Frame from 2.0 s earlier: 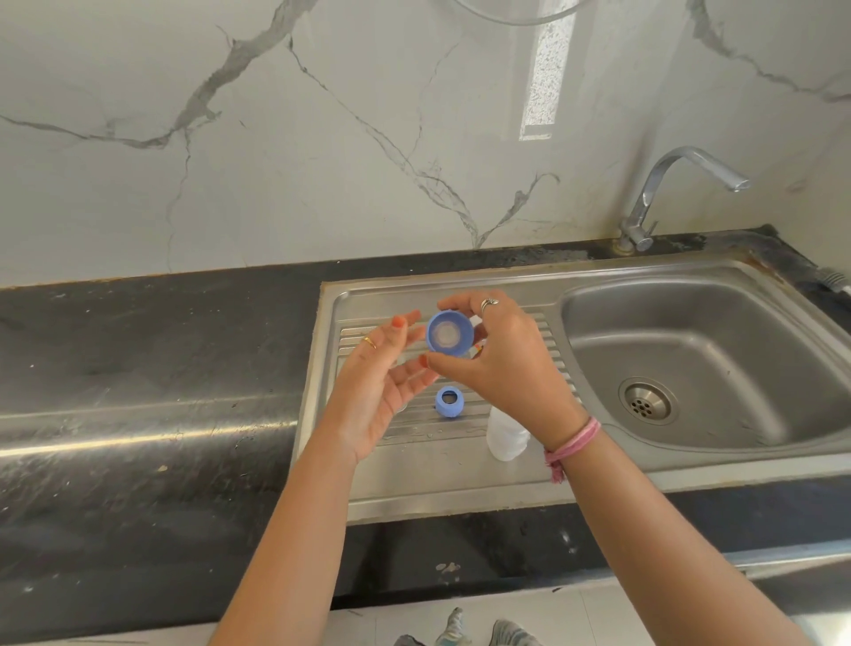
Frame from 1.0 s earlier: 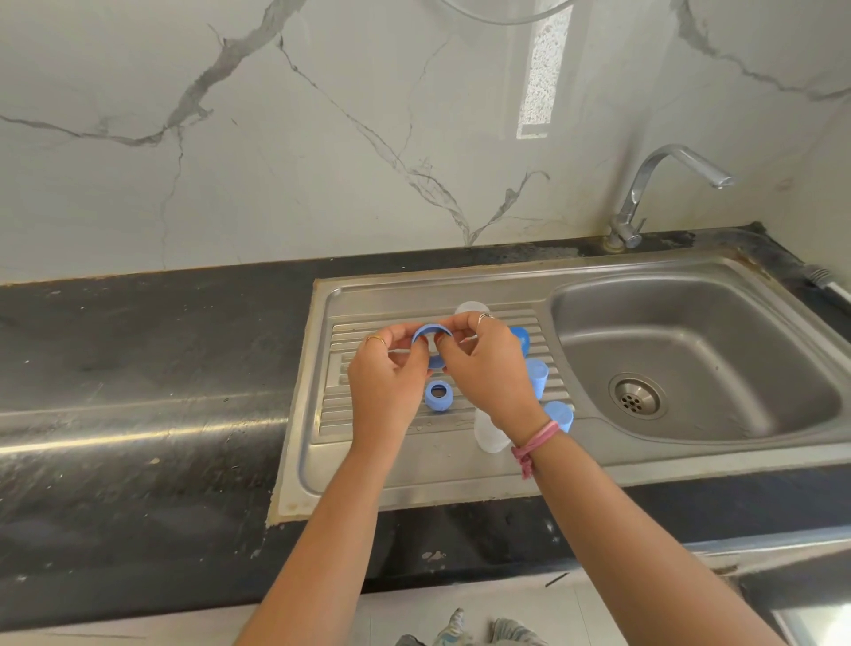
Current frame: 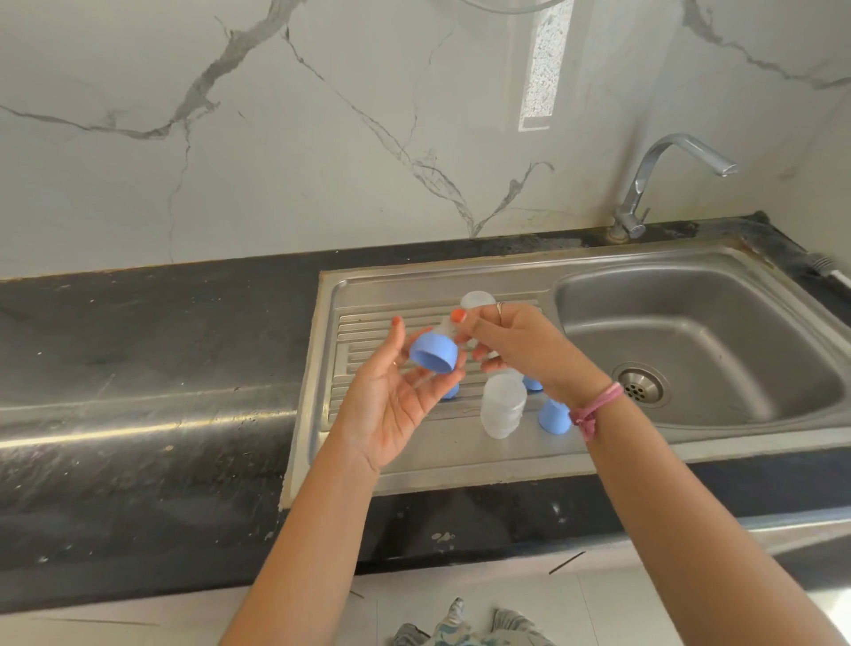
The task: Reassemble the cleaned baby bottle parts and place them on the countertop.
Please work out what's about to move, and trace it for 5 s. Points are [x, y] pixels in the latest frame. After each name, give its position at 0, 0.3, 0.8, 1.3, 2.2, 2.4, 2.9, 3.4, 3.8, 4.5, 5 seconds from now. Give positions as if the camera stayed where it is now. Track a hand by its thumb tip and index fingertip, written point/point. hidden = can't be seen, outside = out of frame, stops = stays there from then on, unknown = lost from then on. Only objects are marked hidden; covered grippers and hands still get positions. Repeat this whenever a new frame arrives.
periwinkle bottle collar with clear nipple: [433, 350] [397, 361] [404, 358] [405, 359] [414, 364] [400, 359] [377, 344] [350, 335] [378, 317] stops
frosted baby bottle: [503, 406] [503, 406] [498, 403] [500, 403] [488, 383] [467, 364] [426, 344] [401, 372] [416, 357] [407, 353] [405, 363]
left hand: [411, 326]/[441, 335] [387, 340]/[403, 349] [388, 335]/[406, 347] [393, 336]/[410, 346] [411, 344]/[414, 352] [396, 338]/[398, 349] [373, 324]/[381, 331] [381, 300]/[375, 308] [378, 304]/[380, 296] [388, 278]/[385, 302] [395, 291]/[384, 303]
right hand: [454, 313]/[449, 334] [487, 391]/[495, 349] [479, 404]/[494, 363] [484, 402]/[490, 358] [479, 391]/[483, 343] [475, 368]/[482, 324] [450, 375]/[464, 323] [435, 374]/[422, 375] [428, 383]/[449, 360] [394, 393]/[428, 324] [415, 362]/[402, 373]

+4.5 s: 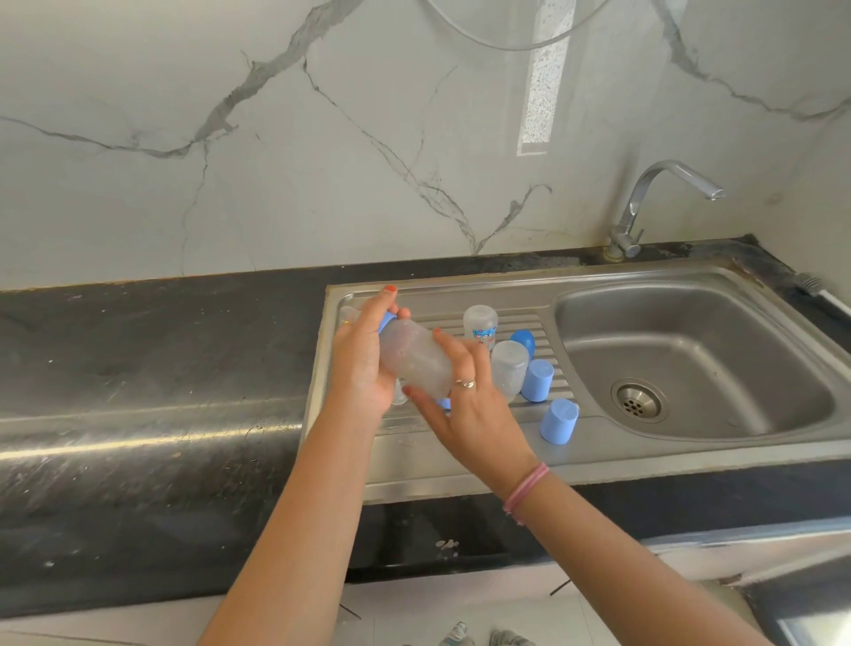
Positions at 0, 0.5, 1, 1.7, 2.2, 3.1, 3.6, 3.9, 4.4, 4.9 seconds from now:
periwinkle bottle collar with clear nipple: [383, 324] [387, 326] [403, 315] [472, 362] [503, 362] [523, 344] [487, 323] [405, 313] [261, 299] [240, 297]
frosted baby bottle: [419, 356] [421, 365] [420, 360] [448, 396] [468, 378] [488, 362] [458, 347] [383, 340] [253, 324] [241, 324]
light blue bottle cap: [560, 421] [560, 421] [560, 421] [556, 421] [533, 331] [564, 320] [521, 297] [417, 282] [250, 270] [233, 271]
left hand: [399, 288]/[395, 311] [405, 300]/[395, 311] [433, 336]/[429, 328] [484, 399]/[457, 360] [503, 403]/[488, 353] [528, 380]/[511, 331] [500, 355]/[472, 312] [424, 349]/[397, 306] [283, 326]/[262, 294] [262, 337]/[215, 295]
right hand: [403, 397]/[436, 332] [424, 367]/[411, 378] [414, 372]/[400, 380] [544, 411]/[563, 408] [535, 326]/[528, 305] [541, 309]/[538, 321] [507, 307]/[493, 285] [417, 306]/[409, 301] [255, 289]/[264, 291] [224, 325]/[246, 304]

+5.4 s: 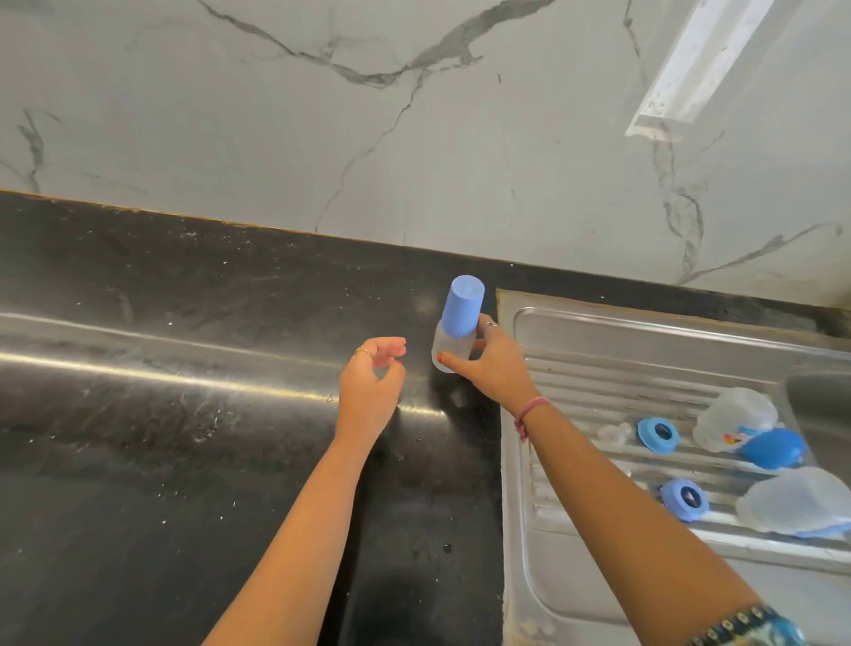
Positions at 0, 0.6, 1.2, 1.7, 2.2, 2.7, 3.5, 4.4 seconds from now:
periwinkle bottle collar ring: [683, 499] [683, 499] [675, 500] [668, 501] [790, 462] [786, 470] [734, 417] [820, 422]
clear silicone nipple: [613, 480] [613, 480] [613, 480] [613, 477] [732, 478] [821, 471] [785, 424] outside
left hand: [392, 366]/[405, 343] [446, 375]/[459, 360] [628, 468]/[632, 439] [635, 484]/[605, 462] [756, 490]/[716, 426] [774, 496]/[743, 418] [775, 438]/[742, 375] outside
right hand: [436, 354]/[458, 319] [491, 377]/[517, 327] [692, 481]/[680, 442] [702, 515]/[671, 489] [802, 483]/[806, 432] [848, 520]/[826, 462] [790, 439]/[792, 424] outside/[844, 387]

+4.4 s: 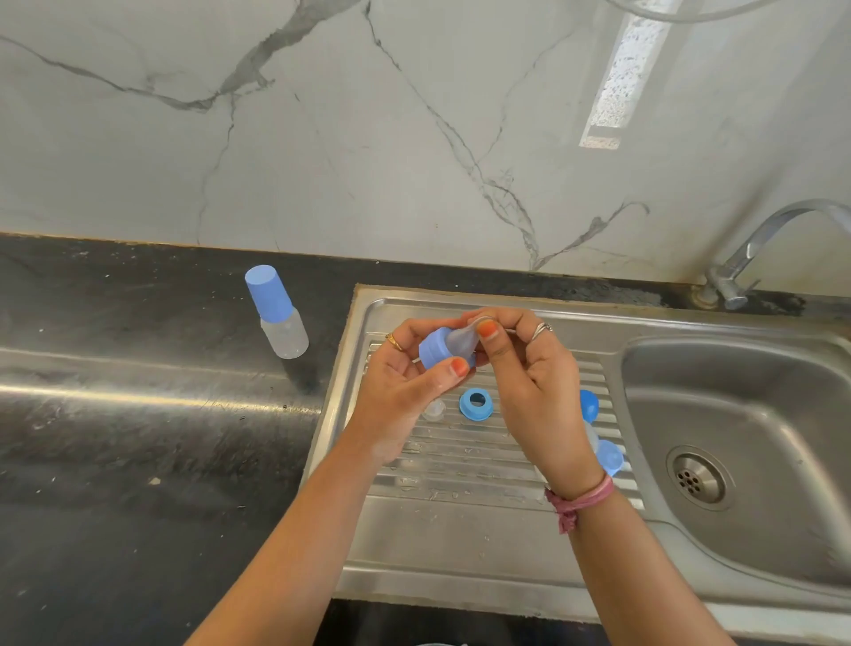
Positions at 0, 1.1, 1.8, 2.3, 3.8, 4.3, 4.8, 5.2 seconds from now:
periwinkle bottle collar ring: [444, 352] [470, 338] [536, 374] [687, 375] [567, 360] [552, 375] [553, 357] [554, 364]
clear silicone nipple: [464, 341] [496, 317] [548, 350] [701, 360] [600, 354] [574, 344] [574, 331] [575, 342]
frosted baby bottle: [586, 441] [586, 441] [586, 441] [576, 453] [482, 368] [500, 414] [502, 388] [502, 394]
left hand: [469, 359]/[468, 323] [476, 328]/[495, 320] [524, 341]/[548, 354] [596, 463]/[572, 395] [466, 362]/[458, 345] [530, 465]/[513, 411] [528, 432]/[509, 377] [531, 440]/[509, 377]
right hand: [488, 323]/[469, 322] [494, 319]/[466, 305] [513, 378]/[504, 319] [638, 374]/[668, 315] [562, 374]/[548, 330] [546, 360]/[522, 351] [539, 361]/[532, 339] [519, 358]/[516, 347]

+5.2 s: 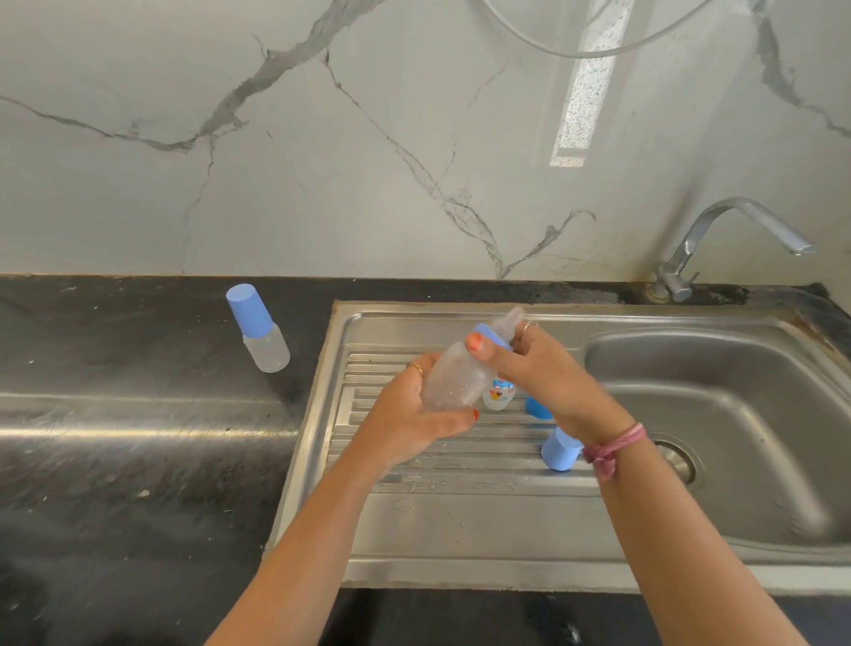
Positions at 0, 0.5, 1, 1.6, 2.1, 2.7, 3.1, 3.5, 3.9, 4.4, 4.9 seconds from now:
periwinkle bottle collar ring: [489, 341] [470, 335] [477, 346] [486, 336] [453, 353] [467, 378] [466, 370] [475, 364] [484, 350] [365, 364] [238, 384]
clear silicone nipple: [508, 322] [484, 312] [493, 324] [503, 311] [467, 330] [487, 369] hidden hidden hidden hidden hidden
frosted baby bottle: [456, 377] [446, 377] [459, 388] [468, 391] [430, 388] [429, 398] [433, 391] [444, 384] [457, 376] [359, 397] [241, 413]
light blue bottle cap: [561, 449] [561, 449] [561, 449] [561, 449] [561, 449] [563, 351] [502, 355] [513, 350] [516, 327] [369, 331] [230, 357]
left hand: [482, 414]/[463, 363] [476, 406]/[447, 361] [495, 411]/[465, 383] [498, 424]/[492, 396] [456, 413]/[420, 383] [448, 424]/[424, 376] [455, 419]/[429, 374] [463, 414]/[444, 364] [478, 406]/[455, 365] [400, 425]/[355, 386] [262, 423]/[231, 396]
right hand: [460, 339]/[467, 336] [448, 339]/[451, 331] [459, 326]/[451, 339] [463, 336]/[454, 341] [491, 386]/[515, 383] [557, 340]/[565, 330] [502, 355]/[504, 327] [495, 344]/[499, 338] [487, 348]/[476, 336] [353, 424]/[363, 389] [235, 428]/[257, 386]

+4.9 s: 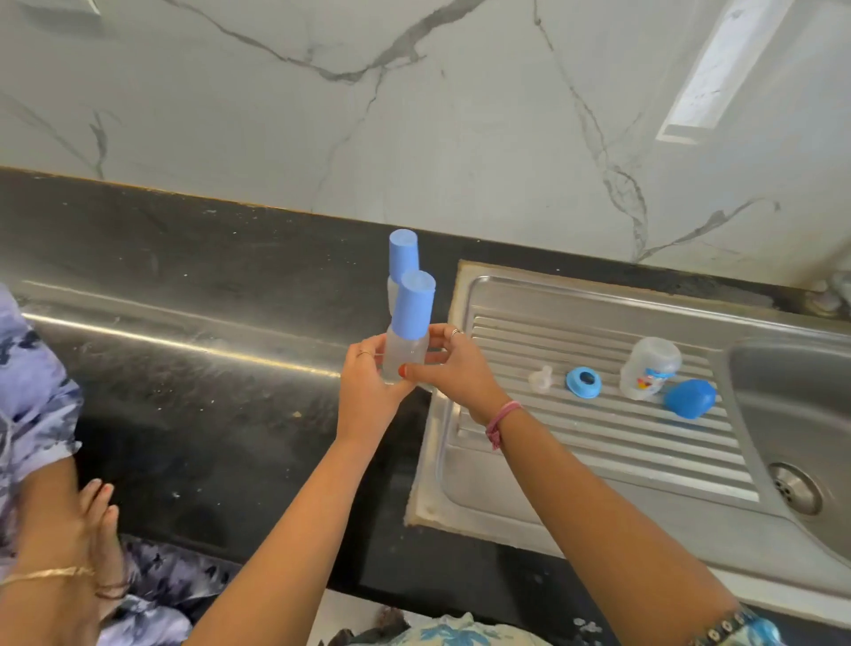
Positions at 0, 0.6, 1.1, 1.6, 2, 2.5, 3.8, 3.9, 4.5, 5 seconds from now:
light blue bottle cap: [414, 301] [393, 307] stops
turquoise bottle collar ring: [584, 382] [584, 382] [584, 382] [584, 382] [584, 382] [573, 379] [631, 382] [632, 381] [645, 373] [680, 367]
clear silicone nipple: [540, 378] [540, 378] [540, 378] [540, 378] [540, 378] [542, 376] [655, 381] [656, 381] [679, 371] [709, 366]
left hand: [421, 370]/[392, 339] [412, 367]/[384, 345] [419, 384]/[361, 352] [525, 403]/[492, 370] [578, 406]/[553, 374] [556, 387]/[534, 361] [651, 387]/[633, 353] [652, 384]/[635, 351] [710, 387]/[691, 358] [769, 370]/[720, 353]
right hand: [398, 370]/[416, 334] [386, 365]/[406, 333] [411, 374]/[437, 339] [539, 393]/[554, 357] [621, 407]/[614, 371] [597, 399]/[585, 353] [671, 383]/[662, 370] [671, 383]/[660, 371] [686, 364]/[682, 363] [724, 365]/[717, 357]

